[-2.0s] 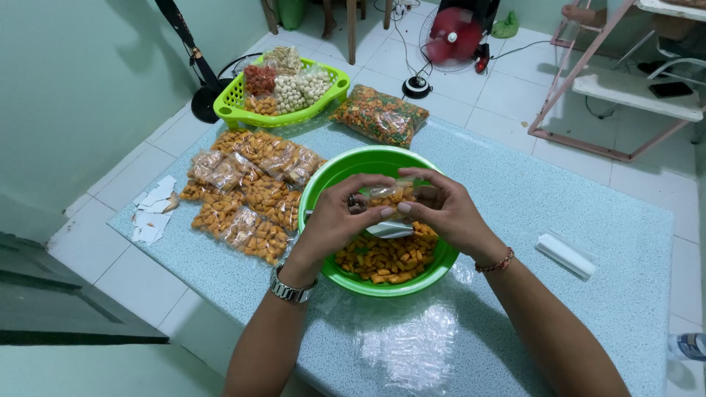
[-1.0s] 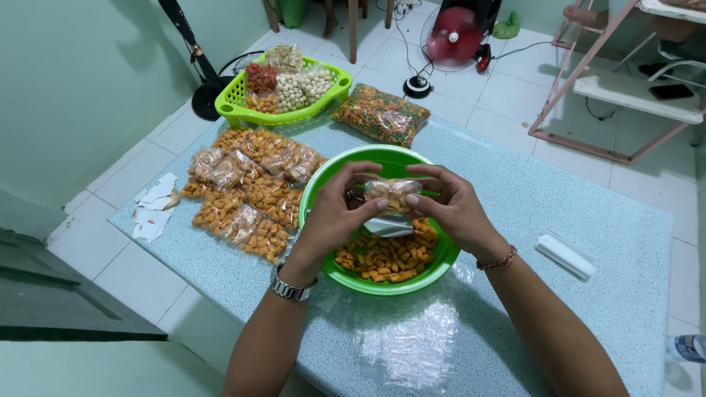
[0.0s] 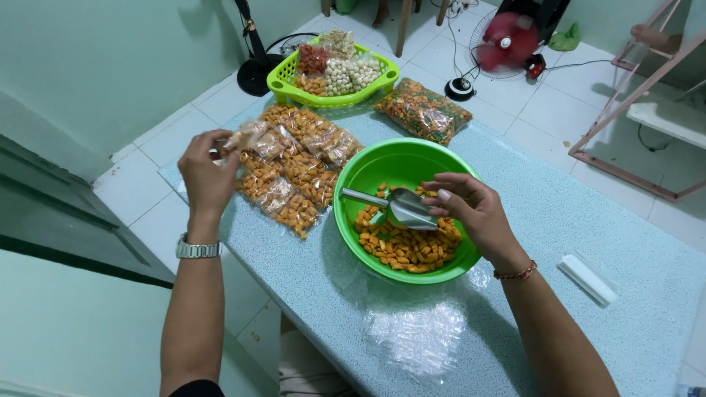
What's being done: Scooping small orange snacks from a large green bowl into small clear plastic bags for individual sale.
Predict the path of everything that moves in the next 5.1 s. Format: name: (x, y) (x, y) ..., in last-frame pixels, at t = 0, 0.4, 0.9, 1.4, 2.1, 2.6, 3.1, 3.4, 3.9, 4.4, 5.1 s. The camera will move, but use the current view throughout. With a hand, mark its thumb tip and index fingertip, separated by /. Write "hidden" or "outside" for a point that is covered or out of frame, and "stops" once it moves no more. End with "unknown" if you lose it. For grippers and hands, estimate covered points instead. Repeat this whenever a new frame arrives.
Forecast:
filled clear packet of orange snacks: (244, 137) (276, 139) (288, 150) stops
small clear plastic bag: hidden hidden hidden (383, 320) (348, 284) (396, 310) (400, 301) (373, 325) (384, 302) (393, 292) (410, 285)
left hand: (235, 155)/(230, 135) (273, 152)/(280, 147) (274, 174)/(293, 161) (395, 334)/(397, 315) (329, 275)/(323, 271) (381, 299)/(374, 279) (379, 292)/(379, 283) (364, 283)/(354, 284) (373, 260)/(362, 264) (365, 246)/(360, 248) (407, 301)/(396, 266)
right hand: (440, 195)/(433, 178) (438, 197)/(431, 182) (448, 194)/(439, 179) (576, 202)/(563, 194) (507, 301)/(498, 288) (439, 326)/(415, 281) (463, 299)/(449, 281) (398, 347)/(379, 259) (403, 294)/(392, 282) (403, 309)/(394, 263) (434, 282)/(417, 255)

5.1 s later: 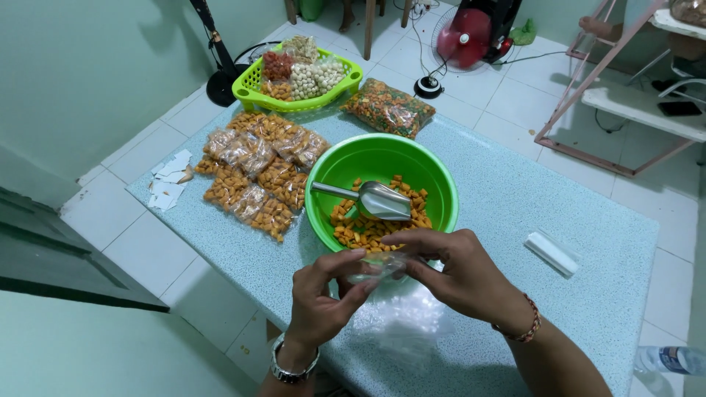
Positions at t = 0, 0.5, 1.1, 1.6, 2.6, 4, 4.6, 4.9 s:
small clear plastic bag: (377, 269) (384, 265) (389, 280) (394, 278) (385, 280) (386, 276) (393, 265) (393, 269)
left hand: (376, 285)/(362, 252) (365, 294)/(359, 252) (367, 281)/(369, 258) (391, 297)/(385, 254) (377, 281)/(374, 257) (376, 276)/(367, 251) (381, 276)/(384, 270) (372, 271)/(378, 270)
right hand: (401, 265)/(382, 240) (405, 270)/(377, 242) (399, 301)/(372, 246) (403, 295)/(372, 243) (394, 310)/(362, 254) (391, 294)/(375, 247) (401, 278)/(386, 247) (402, 282)/(392, 247)

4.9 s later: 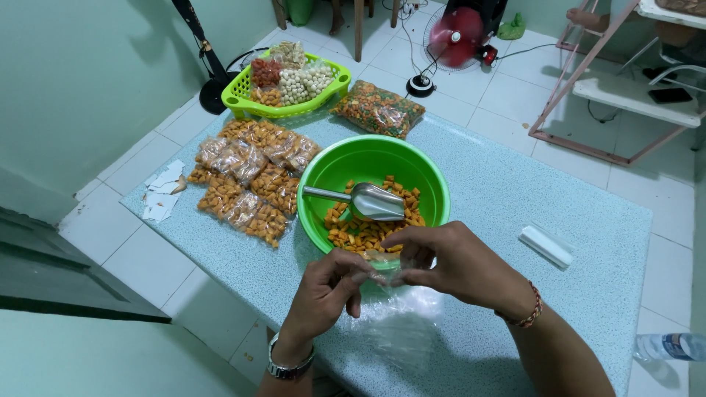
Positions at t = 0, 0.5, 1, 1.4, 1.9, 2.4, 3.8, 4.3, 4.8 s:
small clear plastic bag: (385, 270) (388, 265) (397, 275) (414, 273) (467, 214) (458, 219) (426, 240) (411, 248) (408, 248)
left hand: (364, 273)/(370, 272) (367, 278)/(383, 278) (403, 330)/(420, 266) (393, 330)/(416, 283) (357, 232)/(369, 174) (335, 192)/(358, 169) (348, 225)/(370, 182) (347, 227)/(369, 184) (349, 230)/(371, 188)
right hand: (395, 282)/(383, 248) (408, 269)/(376, 250) (384, 287)/(364, 260) (410, 289)/(391, 262) (457, 239)/(449, 191) (447, 247)/(431, 201) (429, 263)/(407, 239) (417, 266)/(406, 255) (416, 264)/(401, 253)

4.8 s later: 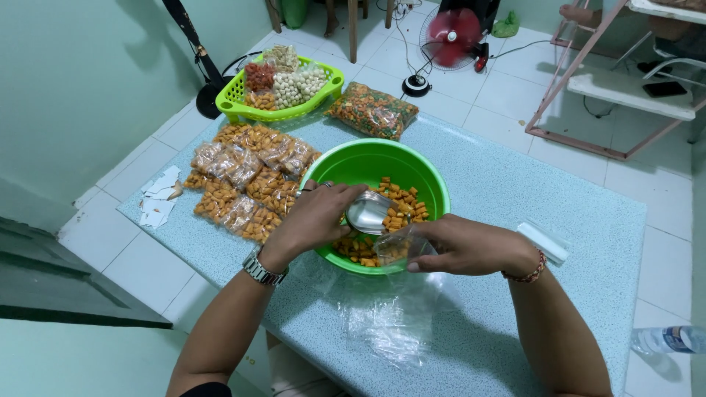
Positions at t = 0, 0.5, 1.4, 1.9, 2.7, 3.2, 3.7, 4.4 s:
small clear plastic bag: (403, 248) (400, 248) (408, 221) (406, 227) (404, 231) stops
metal scoop: (370, 212) (369, 212) (360, 203) (340, 183) (354, 187) (362, 192) (368, 190) (353, 154)
left hand: (345, 232)/(366, 189) (347, 233)/(366, 189) (332, 226)/(352, 177) (324, 213)/(327, 153) (323, 210)/(348, 153) (322, 197)/(372, 161) (329, 179)/(374, 162) (316, 134)/(356, 118)
right hand: (411, 264)/(396, 254) (408, 264)/(398, 257) (419, 231)/(411, 221) (411, 225)/(395, 208) (407, 231)/(389, 211) (399, 225)/(387, 207) (398, 219)/(386, 191) (404, 213)/(386, 199)

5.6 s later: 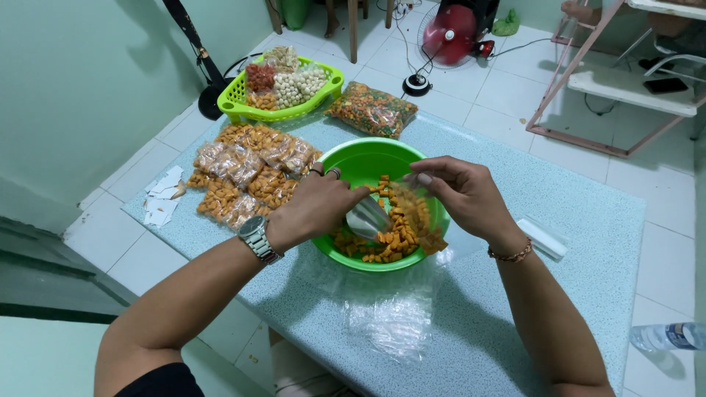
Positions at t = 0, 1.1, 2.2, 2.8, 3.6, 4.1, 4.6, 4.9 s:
small clear plastic bag: (421, 216) (415, 205) (414, 217) (408, 219) (402, 221) (404, 222) (401, 226) (398, 227)
metal scoop: (367, 218) (340, 174) (340, 175) (342, 179) (342, 181) (345, 185) (347, 193) (345, 194)
left hand: (338, 214)/(367, 193) (317, 202)/(324, 151) (319, 207)/(326, 151) (321, 209)/(327, 153) (318, 213)/(323, 155) (321, 216)/(329, 161) (318, 221)/(329, 169) (318, 222)/(329, 170)
right hand: (426, 179)/(412, 165) (424, 180)/(419, 165) (415, 209)/(406, 187) (414, 214)/(404, 195) (404, 209)/(396, 187) (407, 200)/(398, 187) (402, 208)/(391, 184) (400, 212)/(390, 187)

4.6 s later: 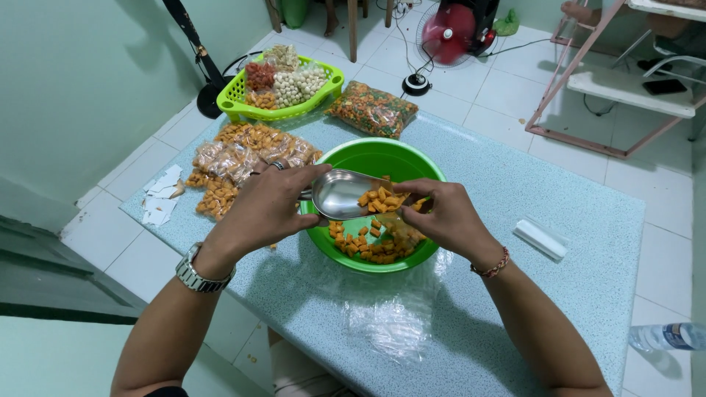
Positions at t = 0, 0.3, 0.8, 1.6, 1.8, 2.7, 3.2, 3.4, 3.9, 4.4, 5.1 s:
small clear plastic bag: (402, 227) (398, 229) (387, 233) (390, 234) (387, 234) (390, 232) (388, 234) (386, 235) (382, 240) stops
metal scoop: (347, 194) (346, 196) (339, 204) (344, 210) (345, 208) (348, 194) (347, 197) (343, 202) (341, 212) (349, 220) (349, 221)
left hand: (318, 222)/(329, 170) (318, 223)/(329, 171) (311, 229)/(324, 181) (319, 234)/(330, 189) (319, 232)/(331, 188) (317, 220)/(319, 184) (319, 223)/(318, 188) (315, 225)/(315, 193) (322, 236)/(323, 202) (330, 243)/(331, 213) (330, 242)/(335, 215)
right hand: (403, 210)/(391, 186) (401, 213)/(391, 189) (389, 220)/(380, 197) (398, 215)/(379, 193) (398, 216)/(379, 192) (394, 215)/(379, 188) (393, 217)/(378, 188) (393, 223)/(376, 199) (386, 222)/(373, 208) (381, 224)/(369, 210) (377, 226)/(367, 210)

